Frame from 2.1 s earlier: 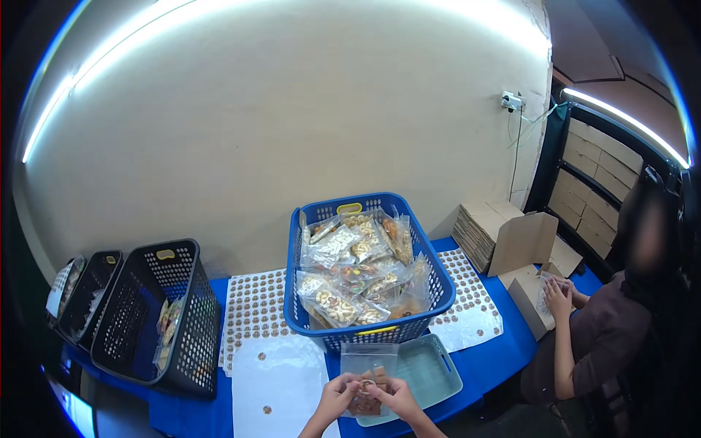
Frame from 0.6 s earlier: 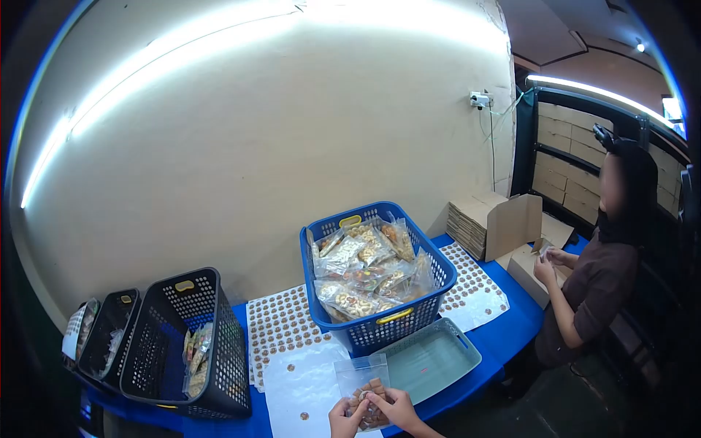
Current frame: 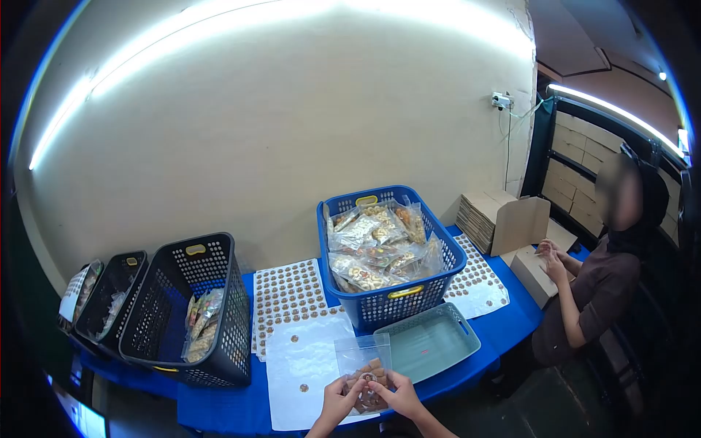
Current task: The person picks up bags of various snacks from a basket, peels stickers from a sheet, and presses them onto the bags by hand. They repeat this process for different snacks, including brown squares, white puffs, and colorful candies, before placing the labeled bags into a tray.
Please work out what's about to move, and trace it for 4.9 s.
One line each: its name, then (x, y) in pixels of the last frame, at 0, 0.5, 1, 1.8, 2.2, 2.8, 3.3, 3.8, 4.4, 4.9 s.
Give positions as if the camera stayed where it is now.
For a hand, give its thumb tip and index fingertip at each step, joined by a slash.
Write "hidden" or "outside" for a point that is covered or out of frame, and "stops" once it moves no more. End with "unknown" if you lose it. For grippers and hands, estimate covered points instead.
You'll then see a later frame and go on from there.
clear bag of brown square snacks: (366, 376) (375, 366) (373, 367) (412, 338) (388, 365) (313, 396) (327, 379) (438, 310) (359, 280) (386, 239)
left hand: (361, 382)/(360, 382) (357, 353)/(363, 361) (369, 347)/(365, 352) (390, 345)/(385, 335) (391, 365)/(390, 358) (290, 379)/(298, 383) (309, 349)/(311, 348) (337, 340)/(361, 339) (363, 297)/(360, 302) (391, 254)/(384, 250)
right hand: (371, 385)/(371, 376) (390, 375)/(389, 366) (390, 351)/(389, 350) (417, 340)/(415, 346) (399, 364)/(397, 364) (353, 409)/(361, 409) (371, 389)/(360, 392) (426, 326)/(413, 333) (418, 319)/(415, 323) (437, 317)/(434, 320)

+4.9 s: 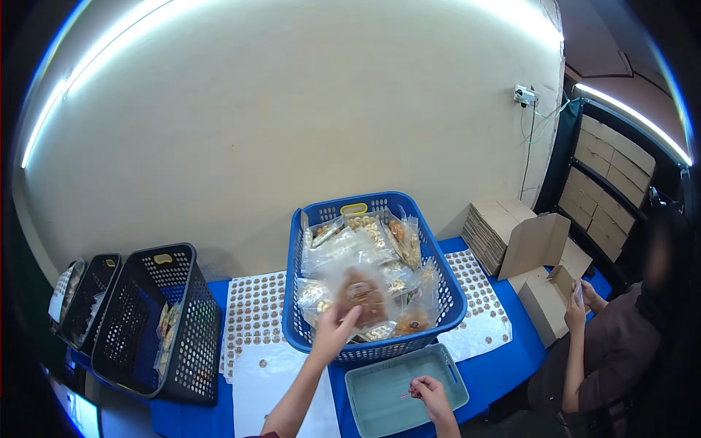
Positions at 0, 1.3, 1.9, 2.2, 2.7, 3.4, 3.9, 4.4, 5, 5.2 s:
clear bag of green stick snacks: hidden hidden (183, 314) (183, 314) (183, 314) (180, 310) (130, 278) (174, 401) (209, 401) (173, 383)
left hand: (358, 314)/(352, 302) (274, 382)/(256, 351) (141, 357)/(120, 326) (150, 320)/(140, 298) (194, 342)/(191, 326) (180, 326)/(178, 315) (135, 269)/(130, 254) (161, 382)/(163, 364) (216, 423)/(223, 404) (192, 409)/(192, 392)
right hand: (416, 382)/(412, 384) (317, 418)/(324, 408) (267, 416)/(282, 404) (271, 435)/(283, 420) (272, 435)/(282, 419) (272, 434)/(280, 419) (273, 433)/(277, 417) (223, 423)/(224, 404) (236, 426)/(239, 419) (231, 427)/(233, 424)

